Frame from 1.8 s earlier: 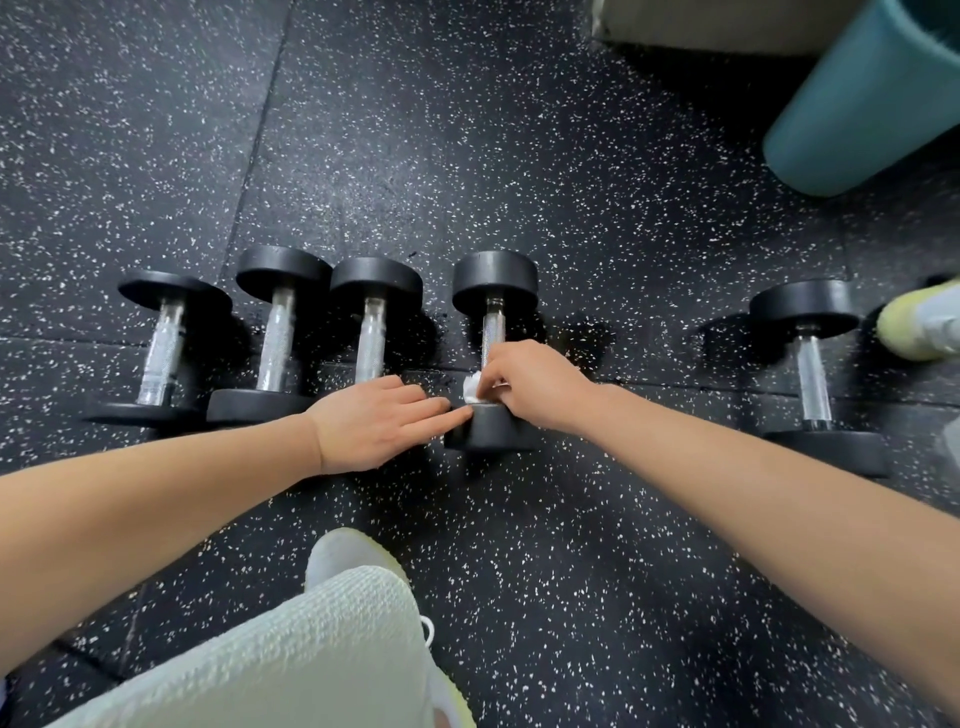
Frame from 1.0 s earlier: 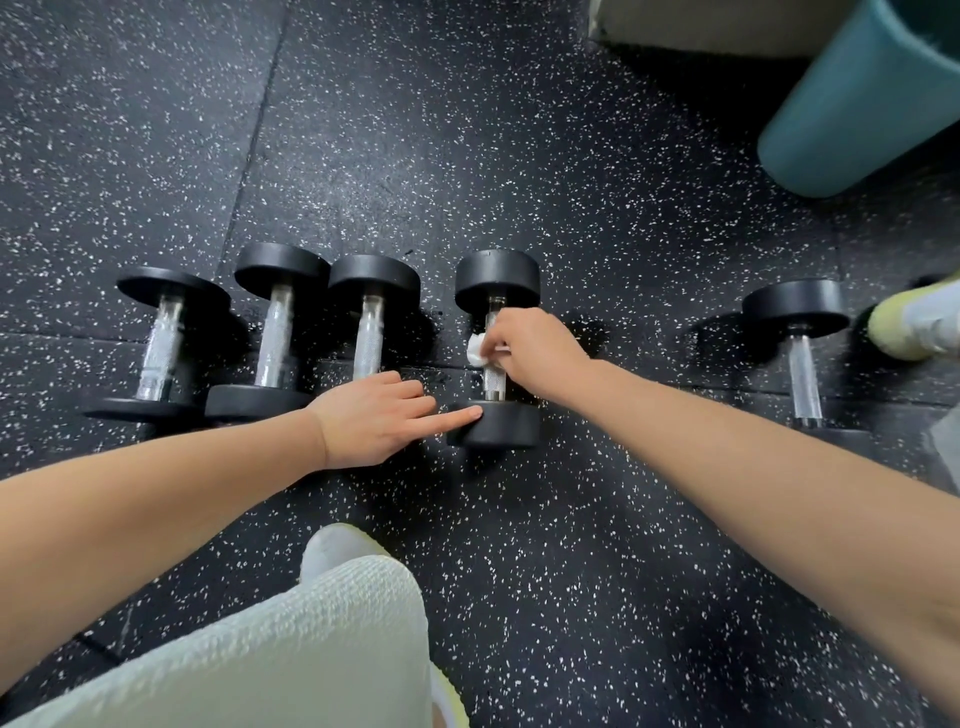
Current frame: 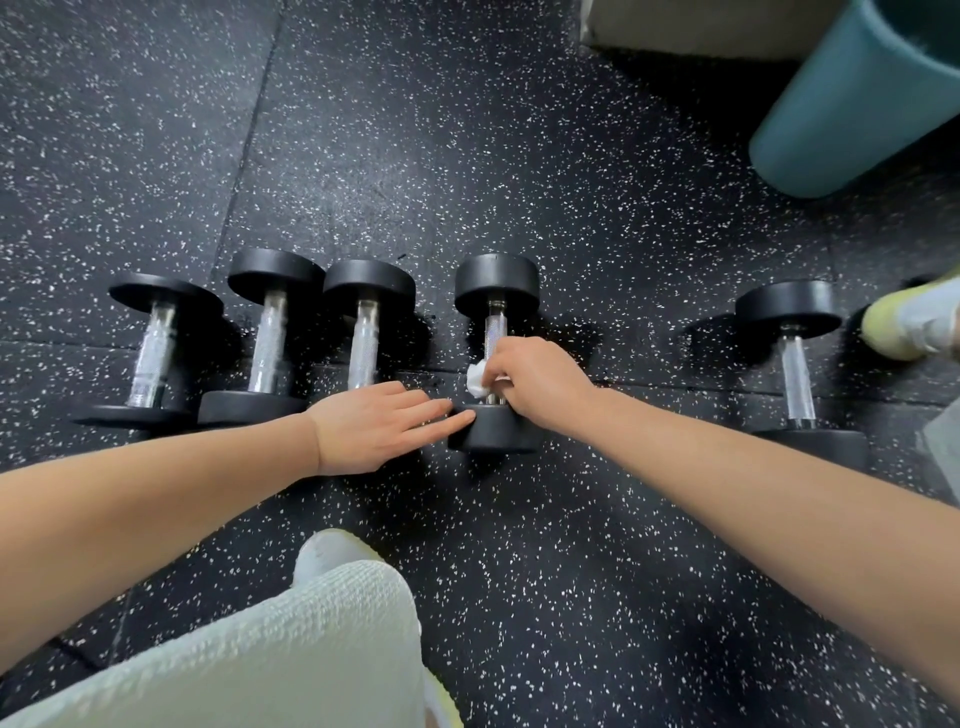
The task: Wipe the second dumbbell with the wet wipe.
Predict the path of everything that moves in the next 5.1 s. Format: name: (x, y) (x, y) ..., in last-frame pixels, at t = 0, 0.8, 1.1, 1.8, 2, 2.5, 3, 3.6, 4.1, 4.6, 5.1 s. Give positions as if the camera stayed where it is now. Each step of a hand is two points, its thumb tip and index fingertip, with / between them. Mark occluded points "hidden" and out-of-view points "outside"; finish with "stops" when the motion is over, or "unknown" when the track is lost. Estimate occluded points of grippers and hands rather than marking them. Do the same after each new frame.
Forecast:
white wet wipe: (477, 378) (483, 327) (490, 356) (503, 321) (502, 322) (500, 347) (496, 369) (499, 377) (511, 376) (523, 375) (523, 354)
black dumbbell with chrome handle: (495, 353) (501, 356) (508, 353) (518, 356) (518, 356) (518, 356) (515, 355) (518, 355) (539, 356) stops
left hand: (392, 431)/(464, 407) (391, 434)/(464, 417) (391, 433)/(464, 430) (418, 454)/(482, 426) (440, 469)/(496, 406) (488, 453)/(464, 419) (490, 452)/(479, 411) (499, 457)/(491, 403) (515, 454)/(518, 400) (538, 466)/(534, 406) (533, 463)/(528, 407)
right hand: (497, 385)/(483, 388) (500, 338)/(491, 340) (509, 365)/(501, 365) (531, 337)/(516, 334) (534, 339)/(519, 336) (526, 366)/(512, 363) (522, 381)/(503, 384) (524, 391)/(506, 389) (550, 395)/(523, 404) (555, 390)/(536, 396) (552, 368)/(538, 370)

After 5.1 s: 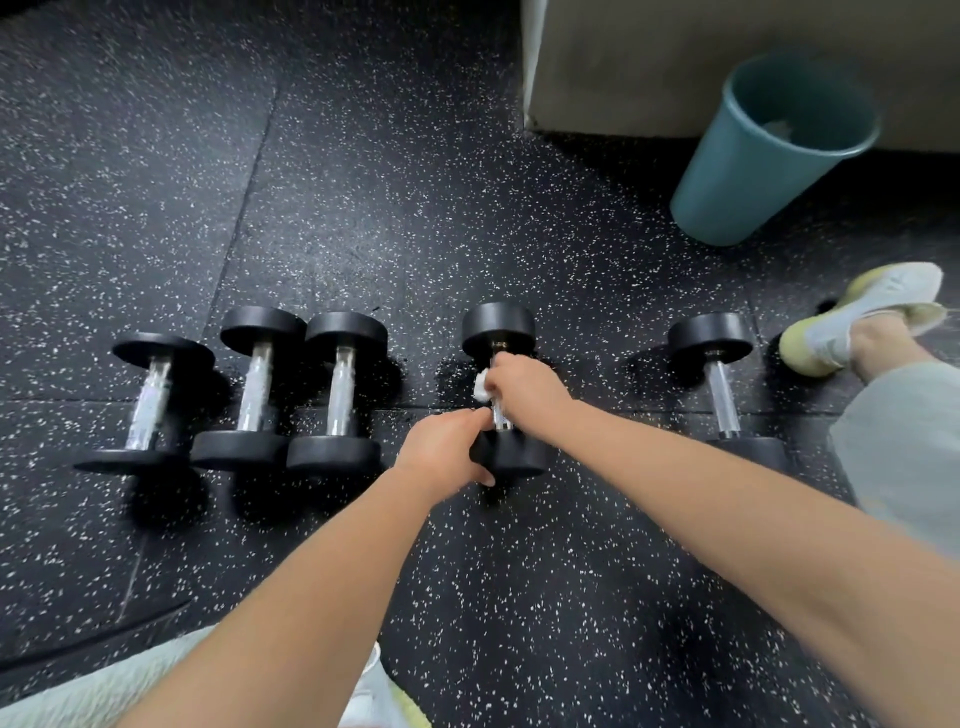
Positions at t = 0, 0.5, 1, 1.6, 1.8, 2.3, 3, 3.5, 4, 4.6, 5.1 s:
white wet wipe: (482, 386) (482, 375) (482, 363) (496, 400) (500, 402) (500, 384) (499, 360) (516, 363) (520, 394) (520, 373) (526, 373)
black dumbbell with chrome handle: (501, 389) (501, 390) (501, 391) (516, 388) (520, 388) (516, 387) (518, 389) (537, 390) (535, 389) (540, 391) (544, 389)
left hand: (493, 480)/(486, 431) (491, 480)/(484, 433) (492, 478)/(481, 439) (511, 475)/(514, 424) (518, 474)/(516, 424) (514, 477)/(503, 428) (520, 474)/(510, 432) (523, 471)/(548, 416) (520, 474)/(523, 428) (530, 474)/(535, 426) (544, 475)/(539, 430)
right hand: (507, 396)/(496, 399) (506, 384)/(496, 385) (509, 370)/(498, 366) (517, 411)/(509, 417) (522, 414)/(514, 417) (517, 412)/(507, 416) (518, 358)/(516, 364) (538, 364)/(534, 369) (533, 390)/(525, 393) (537, 372)/(528, 376) (541, 371)/(535, 373)

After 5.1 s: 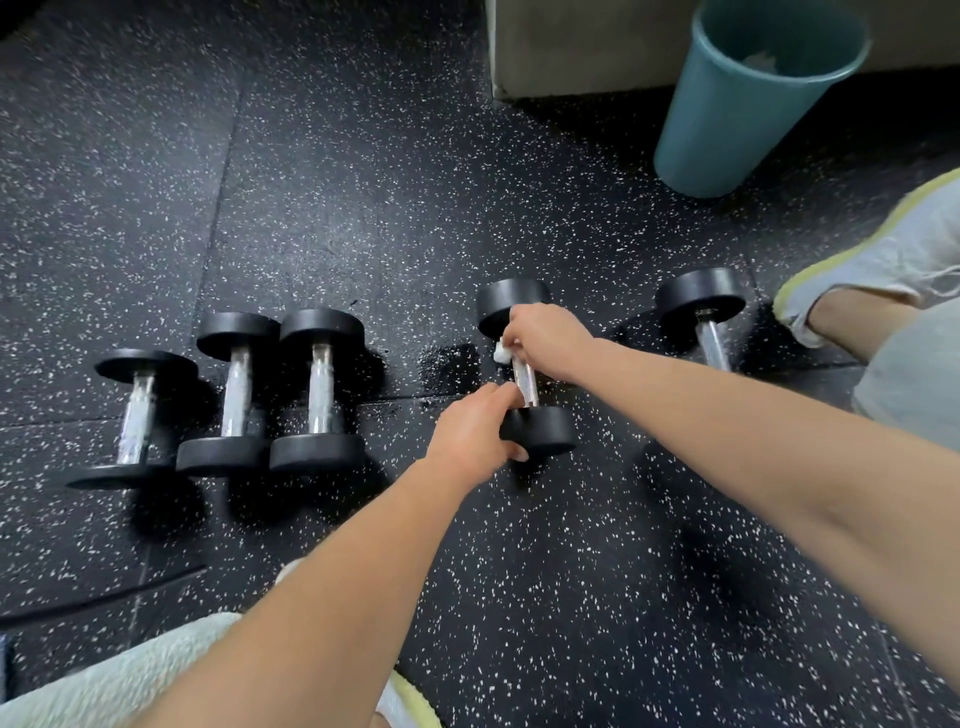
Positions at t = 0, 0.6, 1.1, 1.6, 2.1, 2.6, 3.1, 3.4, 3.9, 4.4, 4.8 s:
white wet wipe: (502, 353) (510, 342) (526, 345) (526, 341) (528, 349) (533, 351) (541, 345) (546, 368) (548, 371) (550, 377) (555, 353)
black dumbbell with chrome handle: (522, 368) (532, 367) (551, 365) (549, 363) (547, 365) (559, 364) (568, 364) (570, 362) (570, 362) (571, 361) (578, 362)
left hand: (526, 455)/(517, 410) (544, 451)/(537, 401) (554, 448)/(573, 397) (547, 450)/(553, 402) (543, 455)/(549, 401) (559, 453)/(550, 409) (564, 453)/(572, 406) (566, 450)/(575, 402) (566, 448)/(570, 400) (575, 449)/(577, 395) (587, 446)/(570, 398)
right hand: (517, 350)/(512, 352) (533, 337)/(528, 343) (545, 342)/(540, 349) (552, 340)/(545, 346) (546, 346)/(538, 350) (551, 347)/(539, 352) (561, 344)/(554, 346) (575, 381)/(570, 375) (566, 374)/(560, 373) (576, 381)/(567, 376) (576, 349)/(561, 354)

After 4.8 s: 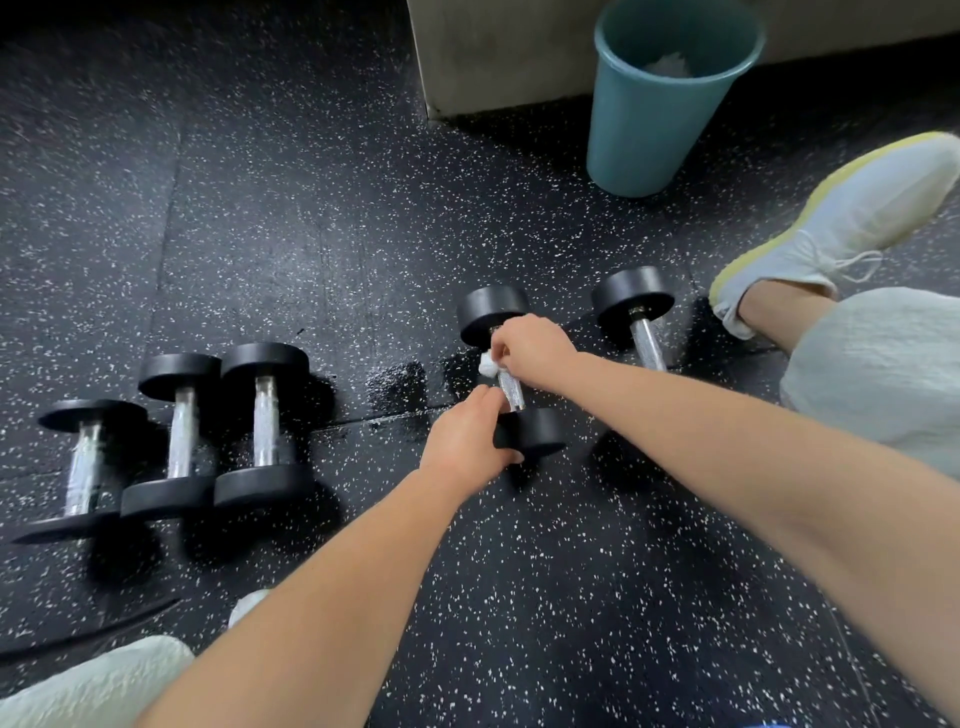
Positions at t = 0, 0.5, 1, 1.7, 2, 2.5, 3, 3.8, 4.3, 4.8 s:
white wet wipe: (489, 365) (495, 382) (502, 367) (508, 391) (506, 351) (513, 354) (525, 375) (528, 358) (534, 352) (539, 348)
black dumbbell with chrome handle: (507, 372) (507, 372) (519, 370) (523, 367) (530, 369) (535, 367) (540, 366) (547, 364) (556, 362) (558, 362)
left hand: (522, 455)/(502, 409) (512, 461)/(504, 417) (528, 456)/(532, 406) (525, 455)/(524, 408) (537, 453)/(540, 404) (550, 448)/(540, 406) (543, 452)/(537, 410) (559, 452)/(552, 411) (565, 450)/(570, 400) (571, 448)/(560, 407)
right hand: (509, 359)/(496, 365) (510, 376)/(501, 381) (515, 362)/(507, 367) (527, 390)/(529, 393) (524, 345)/(524, 351) (527, 345)/(519, 349) (538, 368)/(535, 376) (546, 350)/(533, 356) (551, 345)/(539, 349) (555, 337)/(544, 338)

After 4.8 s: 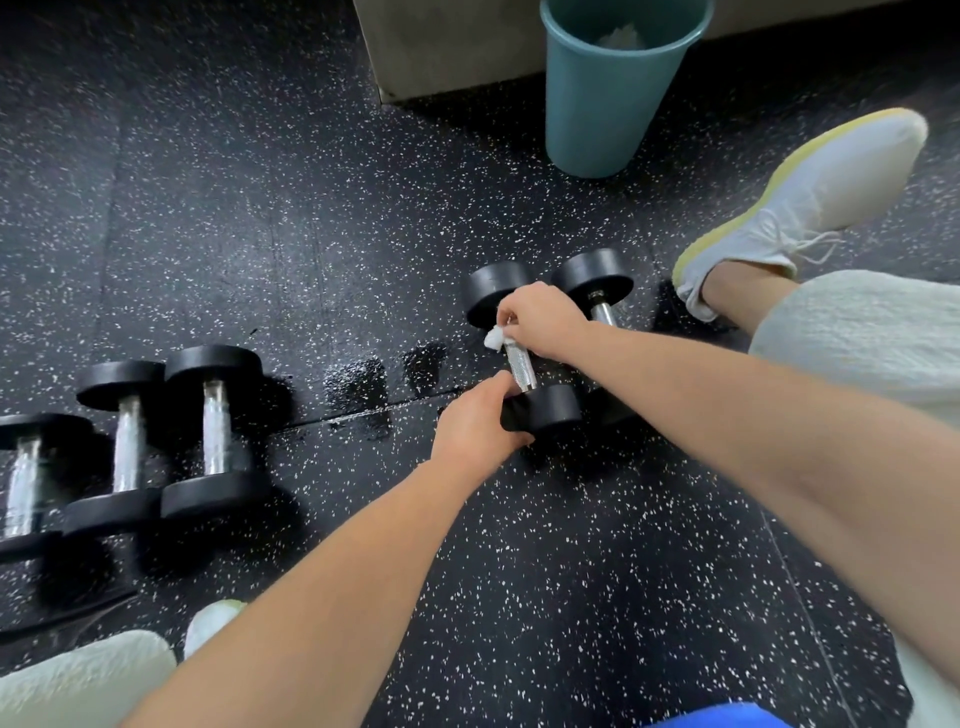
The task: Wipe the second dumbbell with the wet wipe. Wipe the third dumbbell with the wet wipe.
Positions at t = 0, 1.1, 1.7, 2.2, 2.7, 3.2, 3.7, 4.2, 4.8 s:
white wet wipe: (495, 338) (516, 338) (488, 366) (456, 401) (95, 503) outside (82, 385) (191, 373) (174, 405)
left hand: (528, 439)/(515, 398) (542, 436)/(548, 374) (534, 435)/(550, 376) (439, 428)/(434, 385) (65, 512)/(97, 444) outside (76, 381)/(43, 393) (127, 482)/(139, 421) (163, 521)/(170, 481)
right hand: (510, 326)/(500, 327) (533, 323)/(519, 329) (558, 376)/(551, 381) (465, 399)/(462, 394) (118, 503)/(103, 494) outside (42, 396)/(81, 372) (197, 362)/(201, 360) (192, 409)/(197, 408)

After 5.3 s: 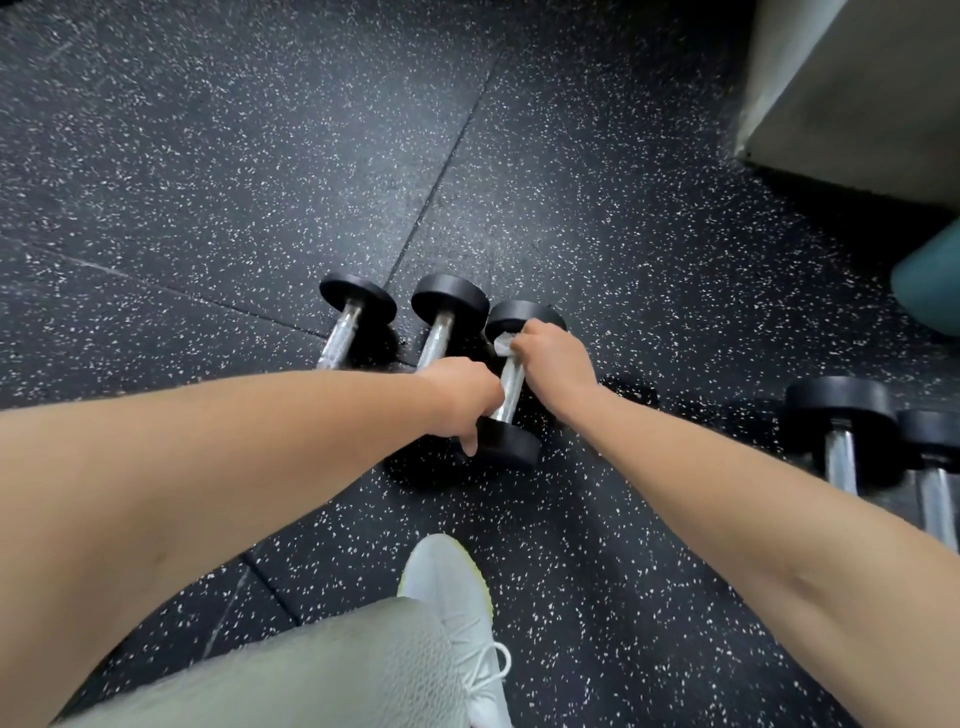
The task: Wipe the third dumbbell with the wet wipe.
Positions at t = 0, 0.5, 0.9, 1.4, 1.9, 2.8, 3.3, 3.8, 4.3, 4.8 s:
white wet wipe: (504, 345) (497, 352) (488, 398) (483, 387) (492, 370) (497, 368) (509, 351) (495, 392) (507, 384) (510, 374)
left hand: (474, 451)/(478, 414) (469, 449)/(473, 416) (472, 451)/(470, 415) (476, 447)/(463, 413) (492, 451)/(465, 412) (486, 454)/(468, 420) (494, 457)/(476, 421) (490, 454)/(476, 422) (512, 463)/(498, 425) (513, 463)/(498, 424)
right hand: (528, 354)/(521, 351) (523, 356)/(510, 355) (507, 407)/(495, 406) (499, 400)/(492, 397) (507, 381)/(501, 378) (530, 382)/(515, 379) (544, 375)/(531, 370) (511, 403)/(506, 402) (519, 398)/(513, 395) (523, 383)/(516, 385)

